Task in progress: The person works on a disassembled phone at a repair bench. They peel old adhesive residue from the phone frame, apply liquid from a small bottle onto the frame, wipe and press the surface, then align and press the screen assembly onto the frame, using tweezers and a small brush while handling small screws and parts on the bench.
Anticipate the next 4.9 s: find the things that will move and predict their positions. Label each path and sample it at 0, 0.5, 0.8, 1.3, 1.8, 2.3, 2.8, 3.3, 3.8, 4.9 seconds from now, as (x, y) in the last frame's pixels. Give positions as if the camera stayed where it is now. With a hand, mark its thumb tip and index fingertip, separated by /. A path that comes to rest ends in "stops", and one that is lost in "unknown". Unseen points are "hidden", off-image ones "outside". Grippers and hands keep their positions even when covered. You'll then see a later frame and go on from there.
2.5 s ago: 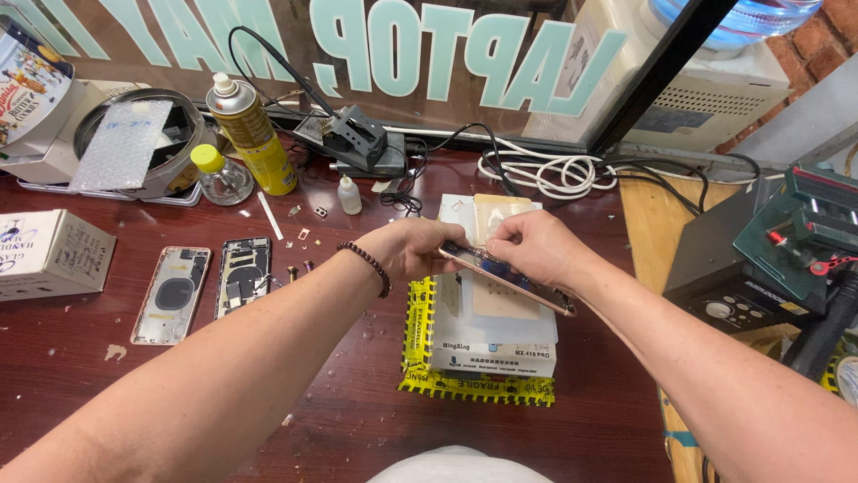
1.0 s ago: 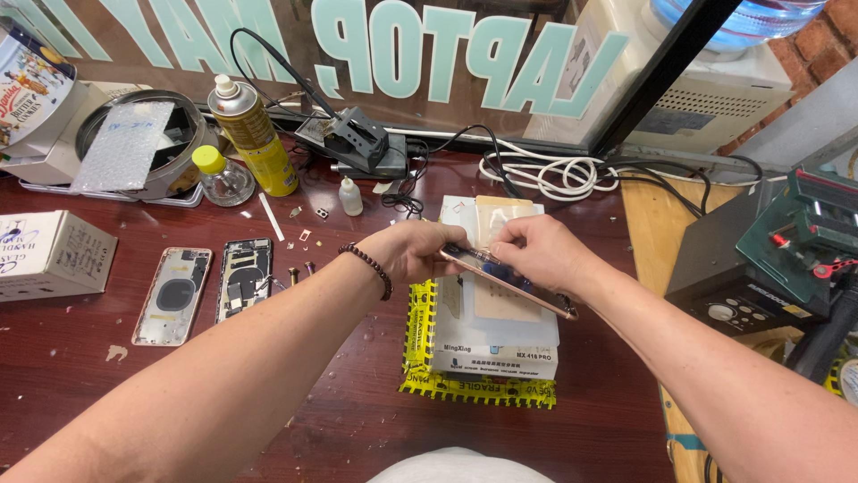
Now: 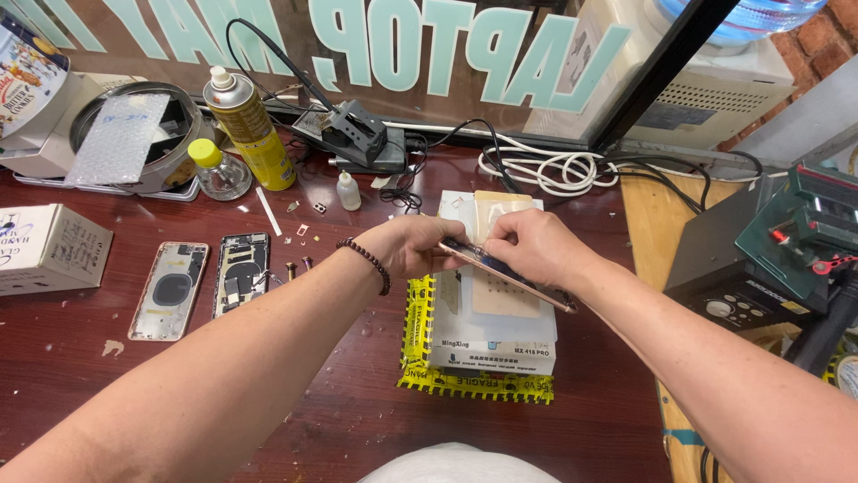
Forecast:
rose-gold phone frame with blue ring: (507, 274) (506, 277) (508, 276) (498, 264) (526, 260) (543, 249) (565, 230) (513, 284) (522, 275) (520, 281)
silver metal tweezers: hidden hidden hidden (544, 211) (558, 203) (591, 184) (604, 241) (539, 207) hidden hidden
left hand: (466, 236)/(463, 240) (467, 236)/(463, 241) (466, 236)/(463, 240) (455, 202)/(463, 204) (487, 189)/(498, 169) (492, 143)/(521, 136) (491, 138)/(518, 156) (475, 222)/(481, 227) (467, 230)/(473, 238) (470, 236)/(471, 243)
right hand: (489, 249)/(495, 251) (488, 248)/(493, 250) (488, 248)/(494, 250) (517, 230)/(522, 226) (529, 233)/(530, 190) (557, 200)/(538, 176) (560, 196)/(528, 187) (538, 219)/(531, 208) (503, 261)/(498, 251) (500, 258)/(496, 252)

